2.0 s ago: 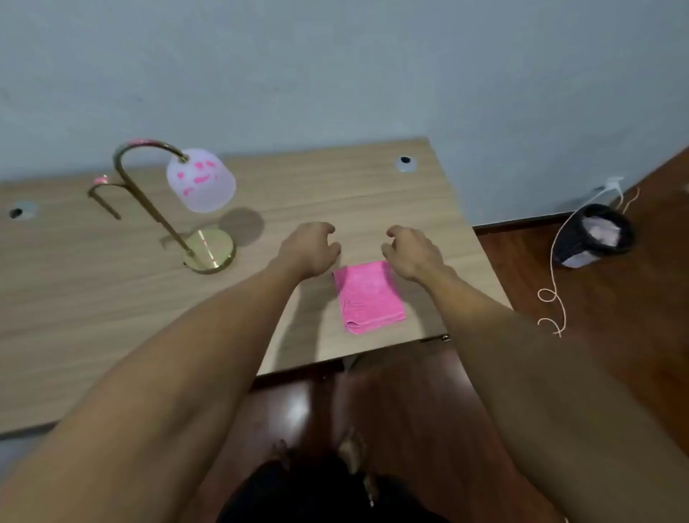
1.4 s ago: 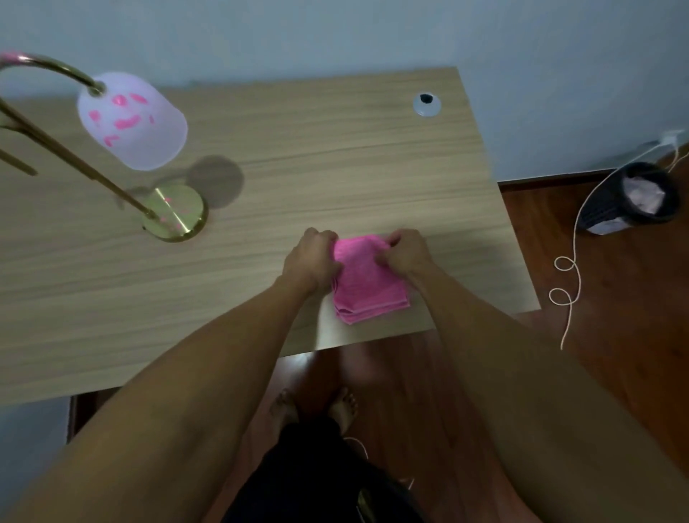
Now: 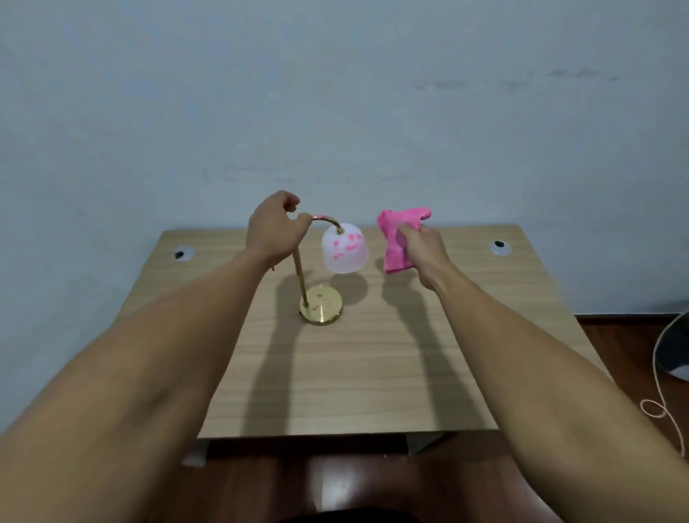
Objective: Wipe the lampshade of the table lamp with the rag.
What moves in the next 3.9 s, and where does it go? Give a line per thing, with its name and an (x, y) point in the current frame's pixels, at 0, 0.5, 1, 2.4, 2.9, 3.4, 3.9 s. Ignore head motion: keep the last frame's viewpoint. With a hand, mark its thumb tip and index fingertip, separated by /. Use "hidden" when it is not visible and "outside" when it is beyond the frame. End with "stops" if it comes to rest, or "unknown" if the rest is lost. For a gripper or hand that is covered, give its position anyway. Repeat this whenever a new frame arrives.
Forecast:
pink rag: (398, 235) (349, 229) (339, 220) (361, 245) (355, 251) (339, 243) (333, 243)
left hand: (306, 216)/(299, 205) (301, 235)/(294, 245) (302, 235)/(292, 245) (301, 237)/(296, 246) stops
right hand: (398, 229)/(394, 237) (344, 243)/(354, 230) (342, 232)/(344, 217) (351, 254)/(354, 252) (347, 259)/(346, 263) (325, 256)/(338, 247) (322, 265)/(332, 236)

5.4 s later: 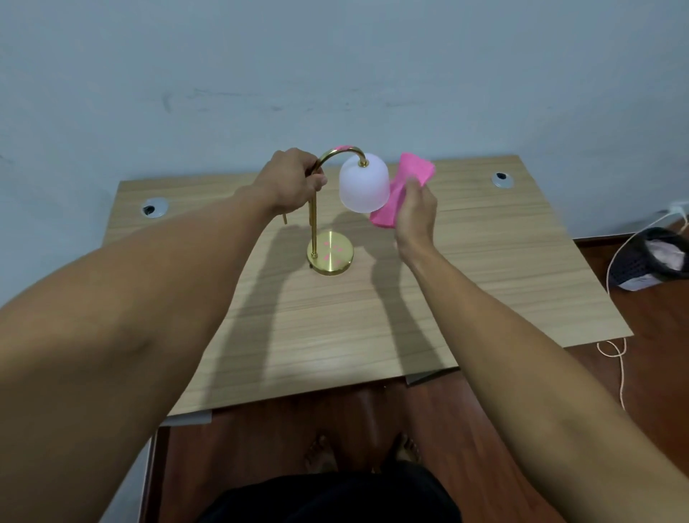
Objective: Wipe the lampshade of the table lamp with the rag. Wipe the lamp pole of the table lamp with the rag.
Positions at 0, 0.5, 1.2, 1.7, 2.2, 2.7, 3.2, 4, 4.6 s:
pink rag: (404, 185) (369, 147) (390, 159) (418, 148) (340, 141) (353, 141) (343, 155) (337, 160) (341, 155)
left hand: (321, 178)/(318, 187) (321, 176)/(319, 185) (320, 177)/(317, 186) (325, 179)/(320, 186) (321, 182)/(318, 187) (323, 190)/(310, 174) (288, 220)/(285, 214) (286, 219)/(288, 216) (286, 219)/(289, 218)
right hand: (410, 181)/(394, 188) (368, 147)/(352, 159) (383, 170)/(379, 160) (424, 146)/(402, 153) (336, 153)/(332, 154) (353, 148)/(339, 145) (324, 174)/(332, 141) (307, 178)/(326, 154) (318, 172)/(339, 147)

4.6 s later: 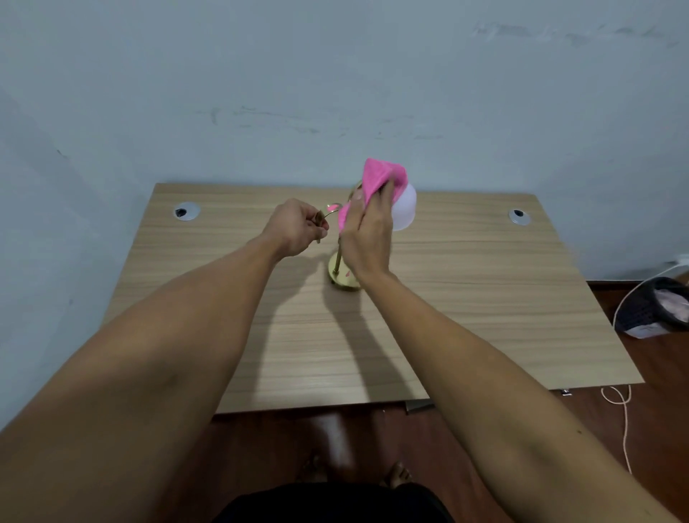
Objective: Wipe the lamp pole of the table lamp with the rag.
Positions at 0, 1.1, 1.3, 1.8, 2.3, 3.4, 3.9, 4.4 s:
pink rag: (382, 181) (388, 176) (363, 197) (370, 173) (382, 188) (386, 163) (380, 166) (339, 193)
right hand: (361, 195)/(381, 174) (368, 174)/(365, 182) (337, 215)/(343, 199) (367, 180)/(352, 192) (402, 183)/(398, 177) (385, 166)/(367, 166) (385, 164)/(371, 167) (328, 216)/(323, 193)

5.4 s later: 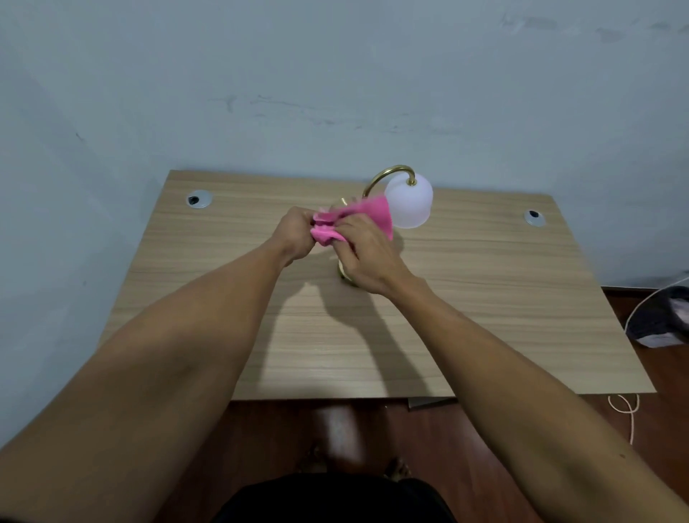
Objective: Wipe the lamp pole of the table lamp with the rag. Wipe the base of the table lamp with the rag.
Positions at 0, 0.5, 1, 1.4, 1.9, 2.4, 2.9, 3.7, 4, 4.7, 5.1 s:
pink rag: (356, 217) (346, 194) (365, 203) (332, 215) (330, 219) (397, 269) (368, 236) (370, 255) (366, 255) (358, 245) (362, 246)
left hand: (331, 236)/(334, 232) (335, 234)/(338, 226) (336, 235)/(337, 229) (331, 239)/(328, 240) (332, 239)/(332, 238) (343, 261)/(327, 248) (351, 270)/(344, 263) stops
right hand: (338, 236)/(325, 233) (349, 217)/(342, 194) (382, 210)/(364, 201) (333, 234)/(321, 232) (338, 233)/(321, 230) (409, 261)/(395, 261) (375, 244)/(363, 235) (381, 270)/(363, 259) (372, 273)/(355, 266) (362, 259)/(342, 257) (367, 262)/(352, 263)

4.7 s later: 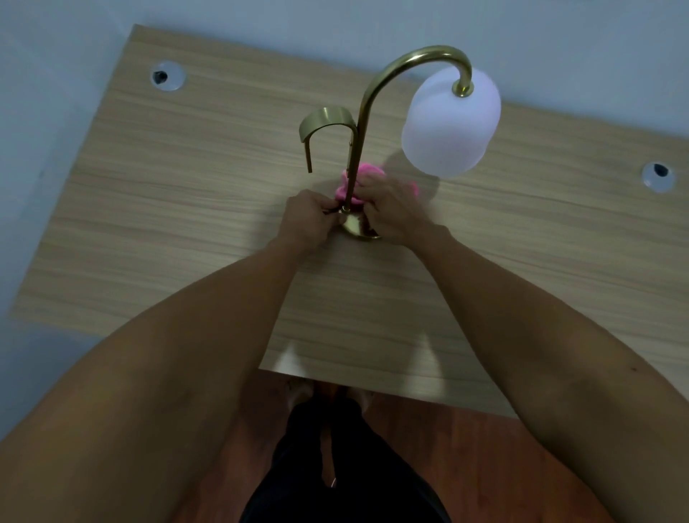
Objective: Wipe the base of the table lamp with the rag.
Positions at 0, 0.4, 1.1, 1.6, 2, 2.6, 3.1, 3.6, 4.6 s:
pink rag: (366, 182) (372, 184) (373, 210) (385, 214) (384, 230) (387, 197) (378, 213) (372, 228) (353, 230)
right hand: (367, 203)/(342, 195) (373, 210)/(353, 206) (373, 231)/(355, 223) (400, 232)/(376, 222) (391, 245)/(375, 243) (389, 226)/(378, 193) (395, 226)/(381, 205) (362, 249)/(361, 216) (348, 244)/(356, 222)

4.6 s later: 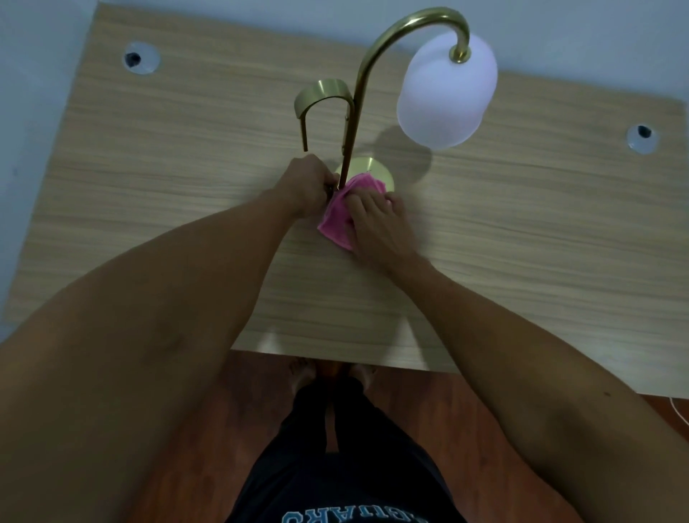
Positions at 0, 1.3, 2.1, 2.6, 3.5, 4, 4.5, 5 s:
pink rag: (349, 209) (370, 204) (416, 179) (390, 182) (390, 194) (394, 198) (348, 205) (349, 222)
left hand: (334, 187)/(334, 185) (331, 190)/(333, 191) (341, 195)/(334, 199) (349, 208)/(336, 195) (332, 183)/(336, 189) (328, 184)/(336, 186) (334, 188)/(336, 188) (335, 184)/(333, 184)
right hand: (345, 224)/(352, 201) (387, 219)/(370, 205) (420, 189)/(414, 187) (382, 213)/(389, 182) (378, 199)/(385, 182) (396, 200)/(392, 189) (345, 233)/(343, 204) (355, 232)/(356, 226)

